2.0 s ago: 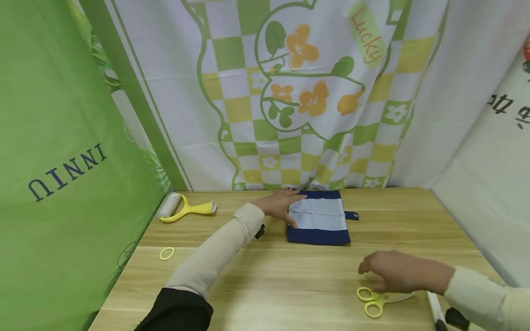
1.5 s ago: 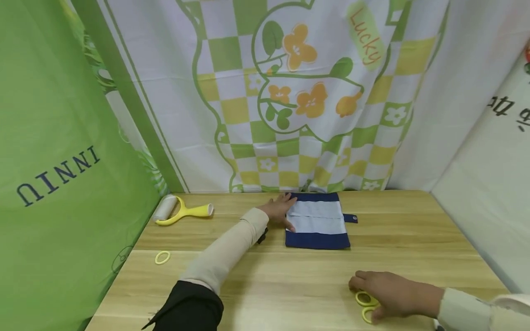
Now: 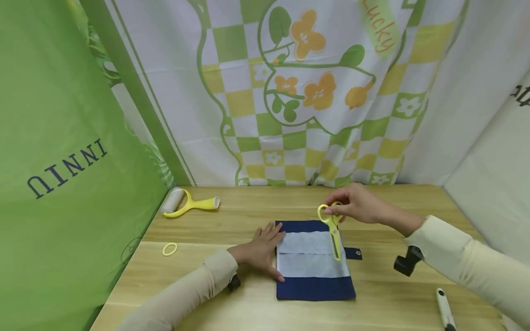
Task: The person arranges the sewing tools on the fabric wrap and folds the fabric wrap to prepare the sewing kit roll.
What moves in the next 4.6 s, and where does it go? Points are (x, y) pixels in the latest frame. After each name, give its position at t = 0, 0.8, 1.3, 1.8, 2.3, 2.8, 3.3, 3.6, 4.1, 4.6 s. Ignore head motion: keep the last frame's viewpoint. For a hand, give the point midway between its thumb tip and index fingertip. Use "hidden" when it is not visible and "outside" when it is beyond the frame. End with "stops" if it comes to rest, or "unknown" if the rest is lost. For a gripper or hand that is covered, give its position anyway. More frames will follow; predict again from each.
yellow scissors: (333, 227) (284, 224) (282, 232) (285, 241) (284, 248) (285, 254) (285, 257) stops
right hand: (326, 213) (282, 211) (280, 218) (285, 226) (285, 232) (285, 239) (284, 244) (289, 236) (350, 220) (383, 264)

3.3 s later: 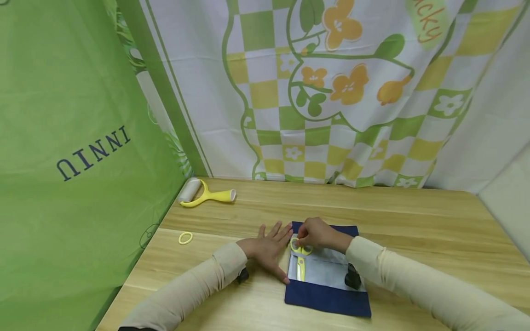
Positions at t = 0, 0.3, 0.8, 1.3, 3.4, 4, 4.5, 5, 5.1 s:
small light blue spool: hidden hidden hidden hidden hidden (384, 238) (316, 244) stops
right hand: (301, 244) (306, 236) (375, 224) (410, 274) unknown

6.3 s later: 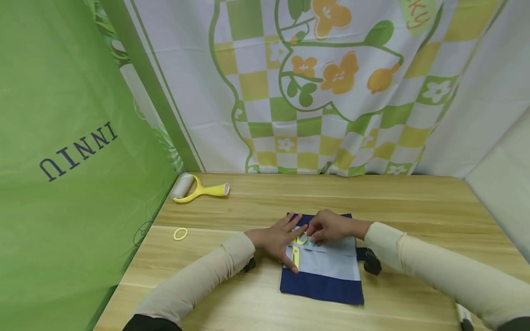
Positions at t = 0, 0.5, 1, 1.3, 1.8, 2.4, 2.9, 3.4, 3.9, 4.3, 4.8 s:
white and black thread snips: (464, 315) (464, 315) (464, 315) (464, 315) (464, 315) (464, 315) (464, 315) (462, 295) (458, 303) (452, 301) (372, 231)
right hand: (313, 238) (312, 238) (312, 238) (312, 238) (311, 242) (323, 235) (411, 253) (447, 320) (457, 297) (443, 289) (368, 222)

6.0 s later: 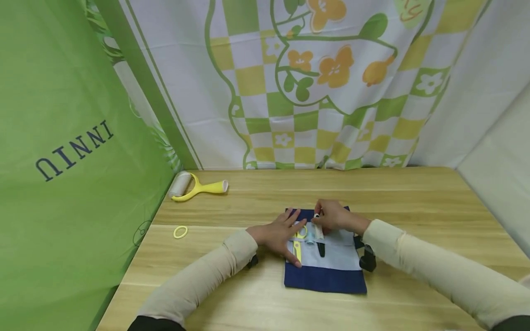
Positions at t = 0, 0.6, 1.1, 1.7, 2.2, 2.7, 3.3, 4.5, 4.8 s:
white and black thread snips: (320, 235) (320, 246) stops
small pink and white strip: hidden hidden hidden hidden hidden (429, 310) (403, 264) (332, 223) (330, 229)

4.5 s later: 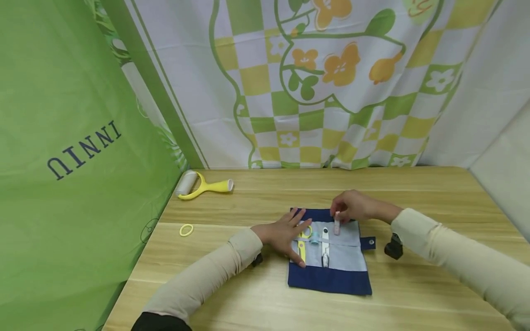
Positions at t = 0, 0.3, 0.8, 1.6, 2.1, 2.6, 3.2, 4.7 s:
small pink and white strip: (337, 223) (335, 230) (335, 232) (335, 232) (336, 232) (335, 239) (333, 243) (335, 245)
right hand: (336, 217) (335, 224) (336, 226) (337, 227) (338, 228) (335, 232) (334, 233) (363, 297)

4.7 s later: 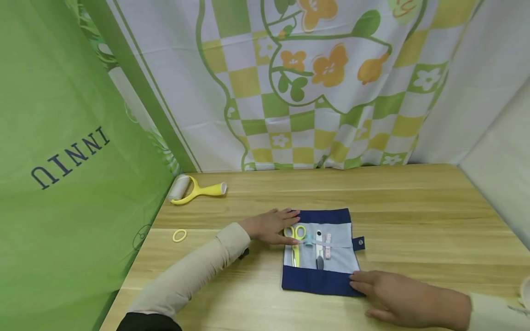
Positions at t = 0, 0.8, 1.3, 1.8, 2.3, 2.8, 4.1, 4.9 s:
navy and light blue fabric wrap: (320, 251) (327, 234) (320, 220) stops
yellow scissors: (296, 245) (315, 246) (318, 238) (316, 237) (317, 237) (315, 232) (311, 215) (309, 216)
small light blue spool: (309, 241) (319, 232) (316, 224) (315, 224) (315, 223) (316, 225) hidden hidden
white and black thread snips: (320, 249) (331, 230) (323, 216) (322, 217) (323, 217) (325, 221) hidden hidden
small pink and white strip: (328, 246) (330, 222) (319, 210) (318, 210) (318, 210) (320, 213) (320, 212) (322, 216)
left hand: (302, 229) (289, 246) (289, 248) (294, 239) (294, 242) (294, 231) (297, 224) (296, 227)
right hand: (356, 297) (374, 235) (353, 209) (359, 243) (361, 247) (362, 238) (355, 228) (359, 230)

